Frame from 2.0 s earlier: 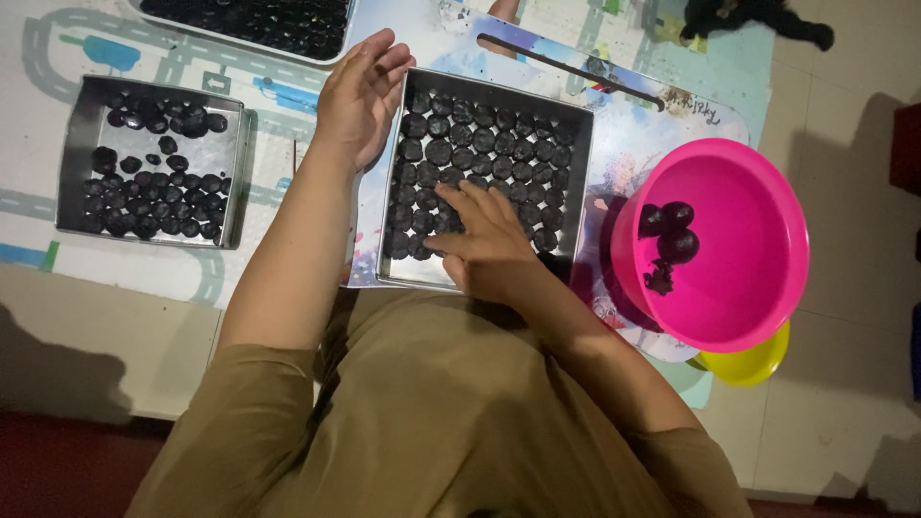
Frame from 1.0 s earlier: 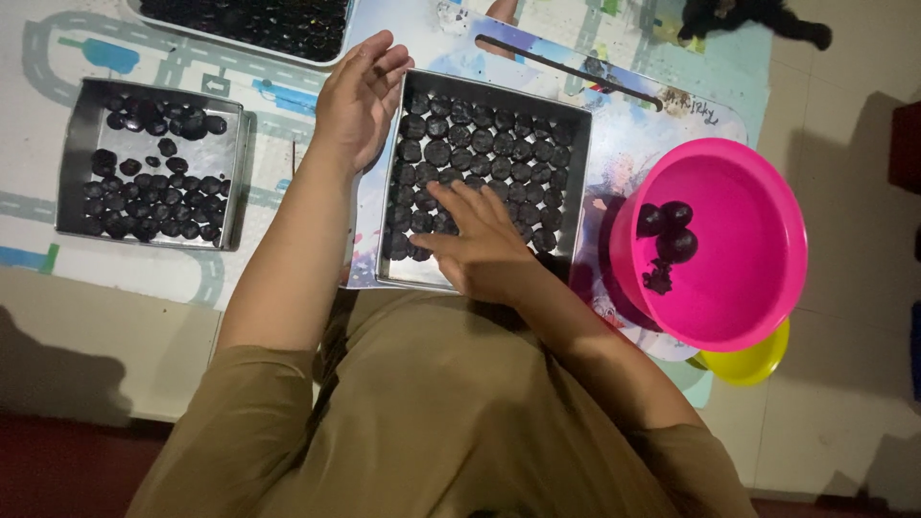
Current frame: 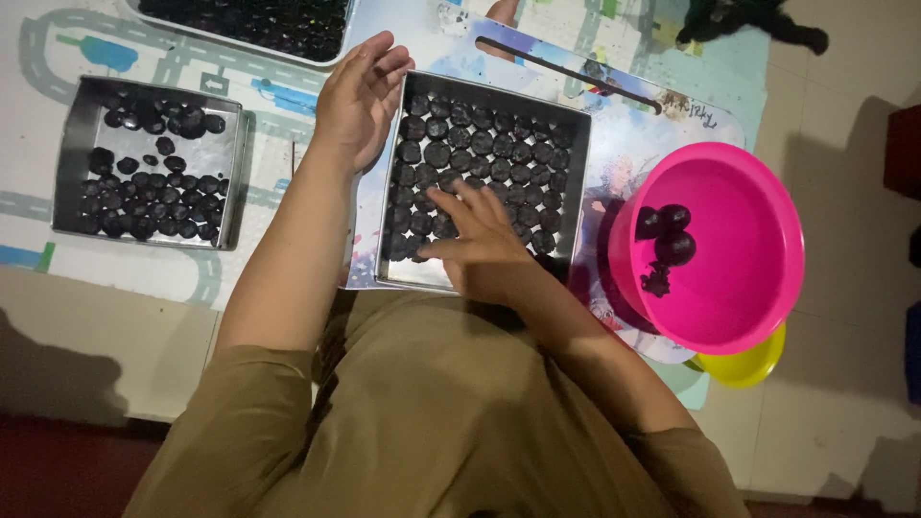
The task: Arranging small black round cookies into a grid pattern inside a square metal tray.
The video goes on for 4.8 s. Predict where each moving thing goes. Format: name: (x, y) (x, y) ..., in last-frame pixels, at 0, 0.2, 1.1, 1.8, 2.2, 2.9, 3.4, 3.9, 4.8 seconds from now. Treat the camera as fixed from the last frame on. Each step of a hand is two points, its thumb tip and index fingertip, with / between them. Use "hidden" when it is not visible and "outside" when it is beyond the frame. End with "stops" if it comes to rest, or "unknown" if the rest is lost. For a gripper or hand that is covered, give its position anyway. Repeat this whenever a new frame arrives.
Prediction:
right hand: (455, 265)/(425, 255) (454, 256)/(428, 249) (472, 261)/(454, 252) (446, 299)/(444, 256) (454, 301)/(439, 250) (450, 302)/(440, 241) (451, 297)/(450, 246) (451, 297)/(450, 254) (452, 303)/(440, 253)

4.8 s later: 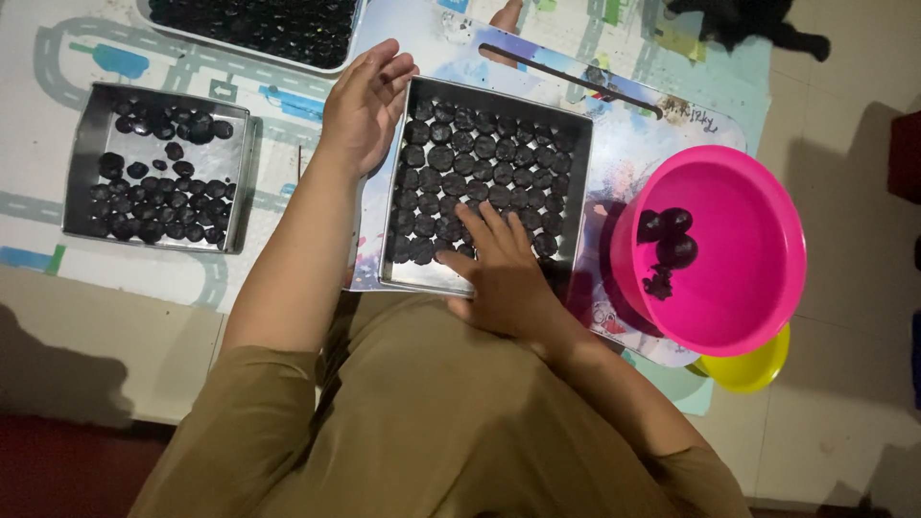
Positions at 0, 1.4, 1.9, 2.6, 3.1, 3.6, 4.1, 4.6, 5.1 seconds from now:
right hand: (456, 305)/(444, 255) (466, 304)/(470, 256) (471, 303)/(465, 250) (471, 306)/(463, 253) (472, 303)/(465, 242) (464, 306)/(472, 251) (470, 305)/(470, 262) stops

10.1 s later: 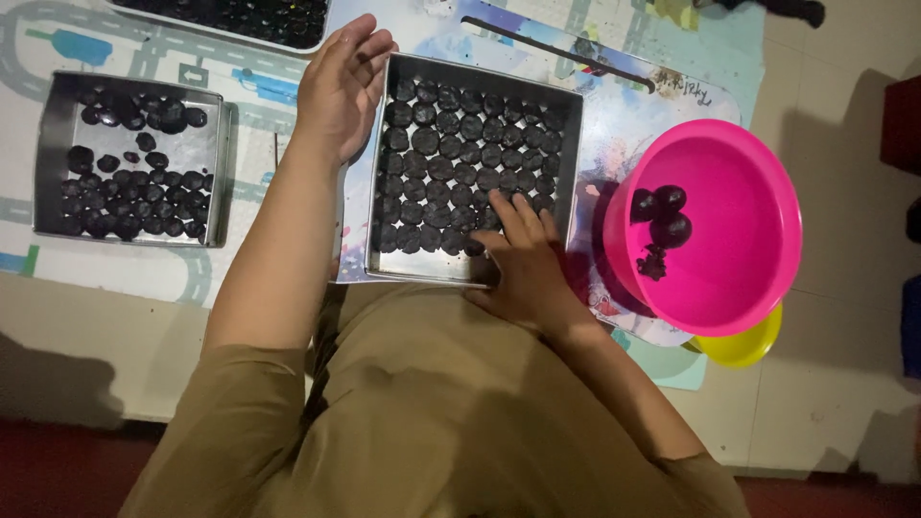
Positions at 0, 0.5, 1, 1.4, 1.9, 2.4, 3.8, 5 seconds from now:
right hand: (471, 297)/(474, 239) (475, 289)/(503, 241) (481, 296)/(498, 244) (483, 295)/(490, 242) (481, 300)/(491, 258) (480, 296)/(498, 254) (483, 297)/(485, 240) (484, 297)/(487, 252)

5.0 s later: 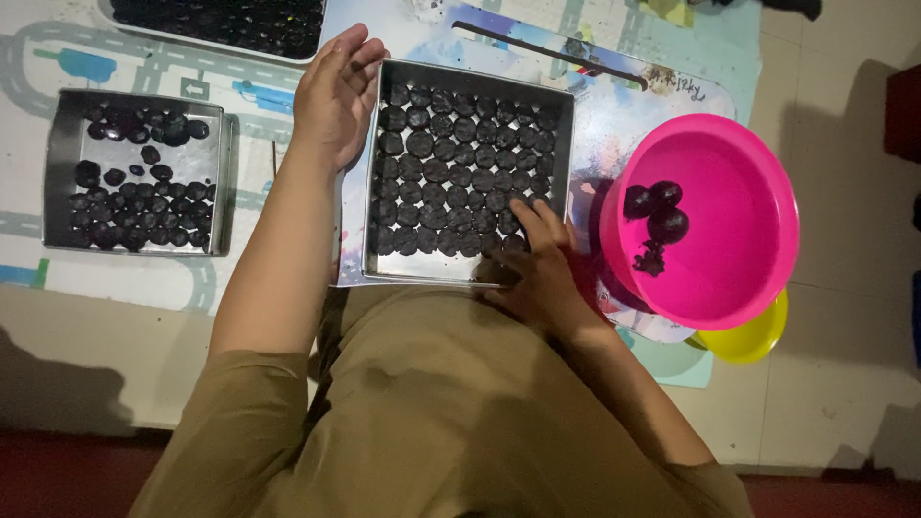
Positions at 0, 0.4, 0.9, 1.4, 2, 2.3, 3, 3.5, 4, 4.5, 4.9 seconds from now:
right hand: (482, 297)/(484, 252) (491, 292)/(514, 247) (490, 293)/(512, 253) (504, 297)/(510, 253) (489, 299)/(503, 254) (494, 298)/(504, 248) (491, 297)/(502, 241) (491, 299)/(518, 241) (488, 294)/(516, 234) (491, 298)/(515, 254) (500, 299)/(507, 262)

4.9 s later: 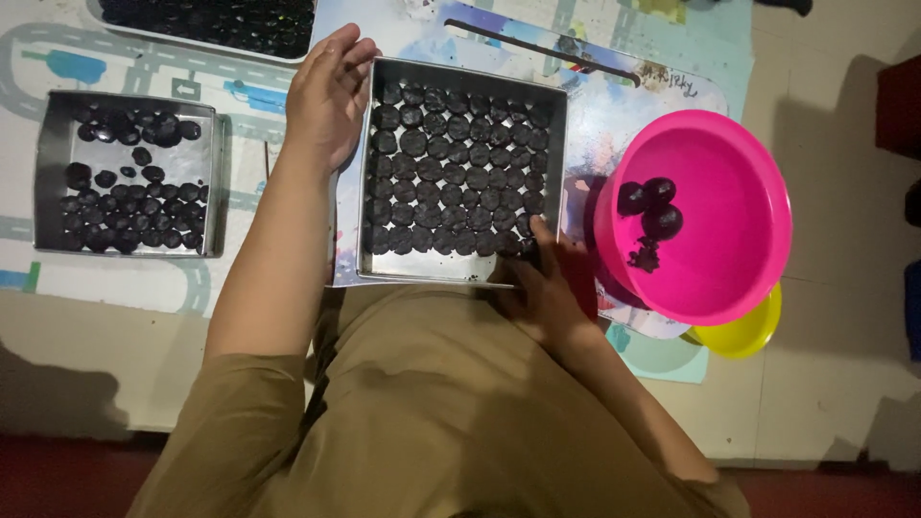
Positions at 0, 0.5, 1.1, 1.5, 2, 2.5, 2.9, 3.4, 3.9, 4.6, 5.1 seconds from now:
right hand: (496, 298)/(502, 261) (489, 293)/(509, 249) (494, 290)/(509, 243) (491, 289)/(503, 235) (489, 292)/(510, 232) (503, 287)/(527, 270) (503, 295)/(519, 266) (506, 296)/(523, 240) (506, 289)/(525, 224) (502, 284)/(545, 216) (503, 292)/(522, 250)

